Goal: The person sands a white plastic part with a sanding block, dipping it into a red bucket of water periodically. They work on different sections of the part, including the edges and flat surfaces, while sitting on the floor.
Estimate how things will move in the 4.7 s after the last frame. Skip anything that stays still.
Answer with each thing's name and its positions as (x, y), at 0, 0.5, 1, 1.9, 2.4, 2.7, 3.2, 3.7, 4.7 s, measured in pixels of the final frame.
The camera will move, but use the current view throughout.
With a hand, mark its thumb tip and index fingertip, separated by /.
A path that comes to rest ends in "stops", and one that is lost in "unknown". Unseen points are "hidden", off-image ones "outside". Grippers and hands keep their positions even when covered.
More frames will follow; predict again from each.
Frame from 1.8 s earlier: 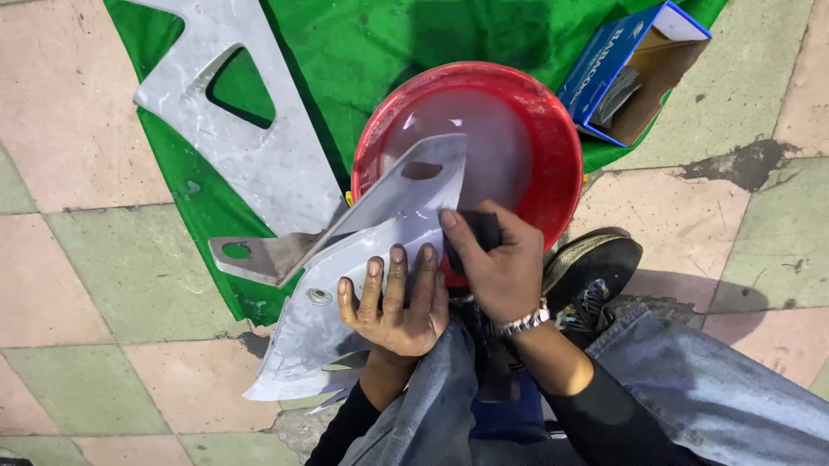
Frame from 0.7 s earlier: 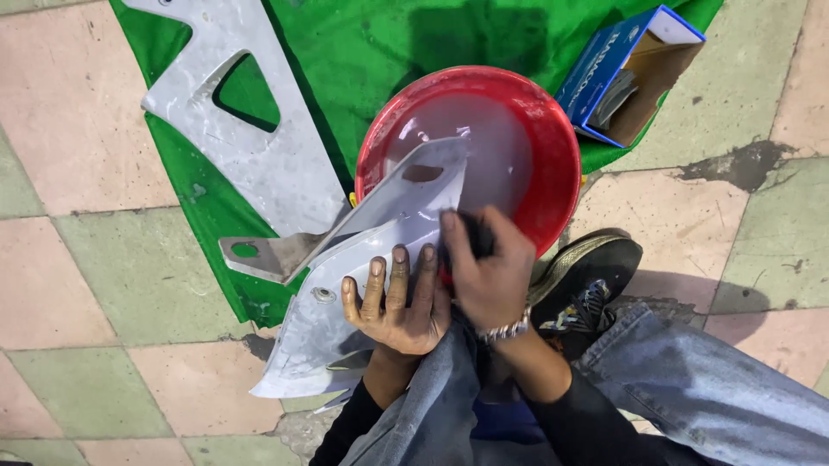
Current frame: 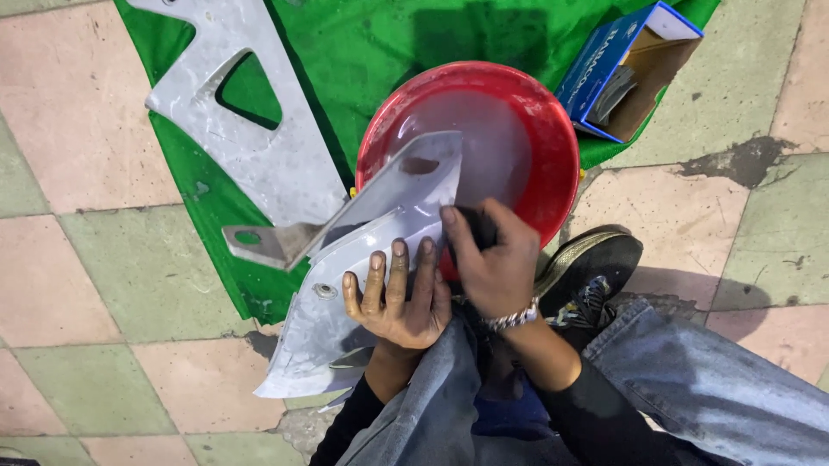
white plastic fairing panel: (372, 238) (371, 238) (371, 239) (366, 243) (366, 240) (367, 239) (366, 238) (356, 232) (331, 252)
black sanding block: (477, 228) (476, 228) (476, 213) (470, 181) (461, 211) (467, 224) (463, 213) (474, 190) (485, 177)
left hand: (435, 271)/(436, 245) (434, 272)/(435, 245) (434, 273)/(435, 245) (429, 274)/(431, 250) (429, 273)/(432, 247) (428, 272)/(431, 246) (428, 271)/(429, 245) (419, 271)/(408, 243) (410, 279)/(395, 250)
right hand: (450, 210)/(466, 238) (444, 209)/(461, 241) (446, 193)/(469, 226) (479, 188)/(469, 189) (431, 218)/(454, 212) (444, 214)/(451, 230) (430, 196)/(439, 227) (448, 174)/(447, 206) (469, 186)/(494, 160)

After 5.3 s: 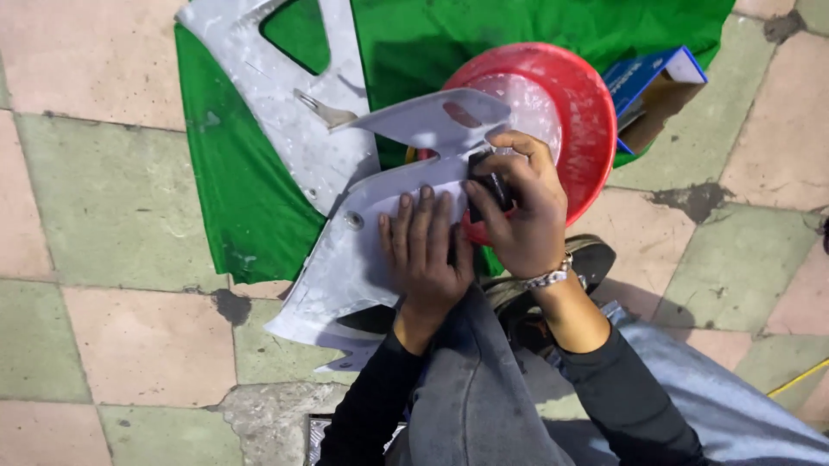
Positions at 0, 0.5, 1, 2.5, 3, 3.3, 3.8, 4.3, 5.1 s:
black sanding block: (490, 183) (495, 186) (461, 189) (483, 152) (454, 170) (470, 161) (497, 139) (484, 151) (481, 164)
left hand: (464, 227)/(450, 196) (472, 241)/(448, 202) (458, 245)/(441, 208) (451, 245)/(420, 222) (459, 246)/(419, 223) (438, 241)/(418, 220) stops
right hand: (468, 177)/(479, 167) (497, 197)/(485, 173) (469, 209)/(462, 184) (475, 187)/(466, 162) (442, 214)/(431, 190) (459, 204)/(449, 180) (488, 173)/(480, 151) (483, 185)/(471, 164) (472, 206)/(459, 188)

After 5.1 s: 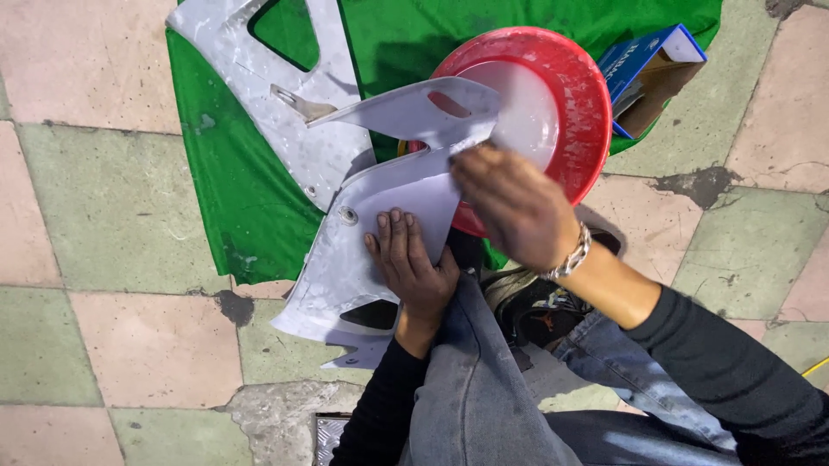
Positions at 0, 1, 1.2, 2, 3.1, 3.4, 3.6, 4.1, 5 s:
black sanding block: (469, 154) (472, 149) (477, 139) (459, 159) (473, 145) (472, 162) (478, 137) (478, 145) (479, 158)
left hand: (434, 236)/(411, 216) (436, 237)/(412, 216) (439, 238)/(413, 217) (435, 237)/(410, 215) (443, 238)/(412, 217) (446, 242)/(413, 216) stops
right hand: (462, 197)/(448, 179) (466, 195)/(451, 177) (481, 175)/(469, 159) (448, 205)/(436, 183) (462, 181)/(453, 154) (466, 202)/(453, 174) (468, 169)/(460, 142) (461, 201)/(450, 166) (464, 203)/(452, 172)

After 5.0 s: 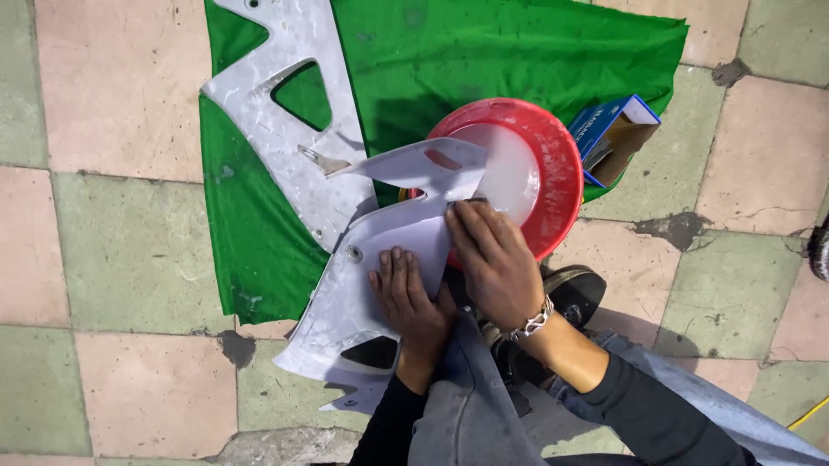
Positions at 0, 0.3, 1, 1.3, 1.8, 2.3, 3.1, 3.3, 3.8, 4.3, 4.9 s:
white plastic fairing panel: (387, 232) (388, 232) (389, 230) (387, 231) (384, 232) (384, 235) (387, 220) (380, 219) (366, 256) (353, 268) (354, 257)
black sanding block: (466, 205) (460, 200) (455, 209) (455, 203) (513, 190) (481, 233) (430, 195) (417, 208) (397, 237) (374, 241) (398, 243)
left hand: (445, 278)/(410, 254) (438, 272)/(410, 254) (440, 273)/(412, 253) (444, 276)/(411, 254) (433, 273)/(413, 254) (438, 269)/(398, 242) (437, 235)/(447, 202) (424, 248)/(432, 219) (403, 272)/(407, 239) (393, 269)/(389, 240) (417, 273)/(417, 250)
right hand: (455, 243)/(444, 217) (449, 238)/(441, 219) (449, 248)/(436, 228) (451, 244)/(436, 218) (509, 193)/(508, 181) (493, 229)/(488, 222) (436, 254)/(485, 149) (440, 268)/(476, 145) (415, 286)/(466, 189) (396, 278)/(429, 212) (393, 287)/(425, 213)

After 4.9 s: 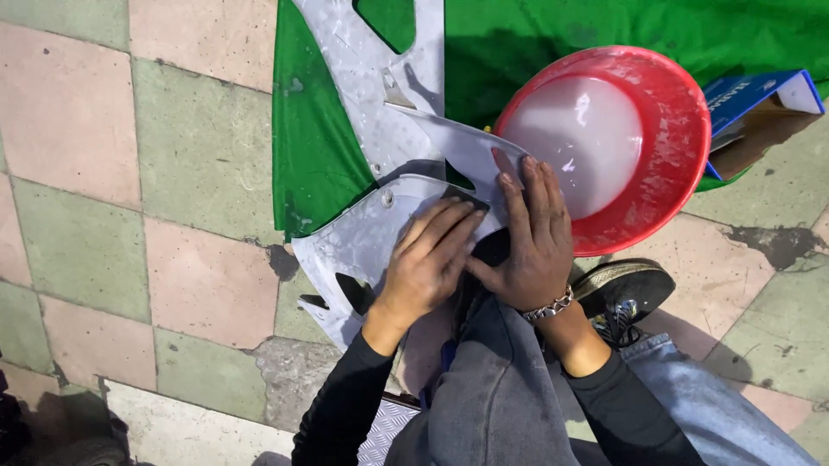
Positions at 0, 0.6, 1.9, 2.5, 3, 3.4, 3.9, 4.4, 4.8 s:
black sanding block: (464, 202) (450, 195) (399, 187) (403, 186) (405, 192) (409, 186) (409, 199) (422, 191) (406, 189)
left hand: (477, 238)/(483, 213) (475, 242)/(468, 206) (443, 222)/(417, 184) (447, 225)/(421, 188) (433, 214)/(414, 180) (452, 228)/(424, 189) (433, 223)/(413, 189) (457, 242)/(434, 196) (430, 212)/(417, 176)
right hand: (448, 247)/(502, 175) (445, 254)/(506, 173) (432, 258)/(502, 173) (431, 262)/(502, 171) (431, 258)/(502, 170) (430, 264)/(502, 173) (432, 257)/(501, 173) stops

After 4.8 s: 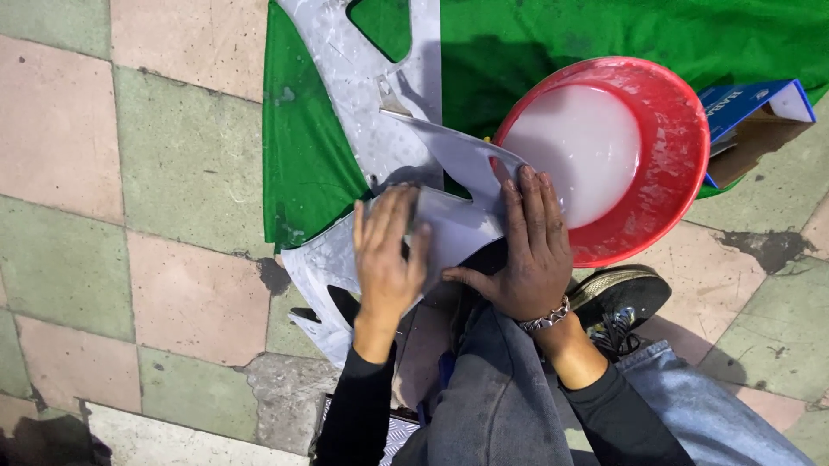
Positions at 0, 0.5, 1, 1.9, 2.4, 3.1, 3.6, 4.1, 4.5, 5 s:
black sanding block: (405, 202) (439, 208) (413, 204) (405, 203) (400, 203) (392, 204) (423, 203) (443, 204) (414, 200) (437, 205)
left hand: (431, 225)/(417, 189) (473, 259)/(453, 213) (449, 243)/(427, 202) (445, 240)/(418, 203) (413, 230)/(390, 197) (419, 232)/(399, 202) (456, 248)/(437, 205) (479, 255)/(458, 210) (441, 222)/(423, 186) (463, 245)/(457, 204)

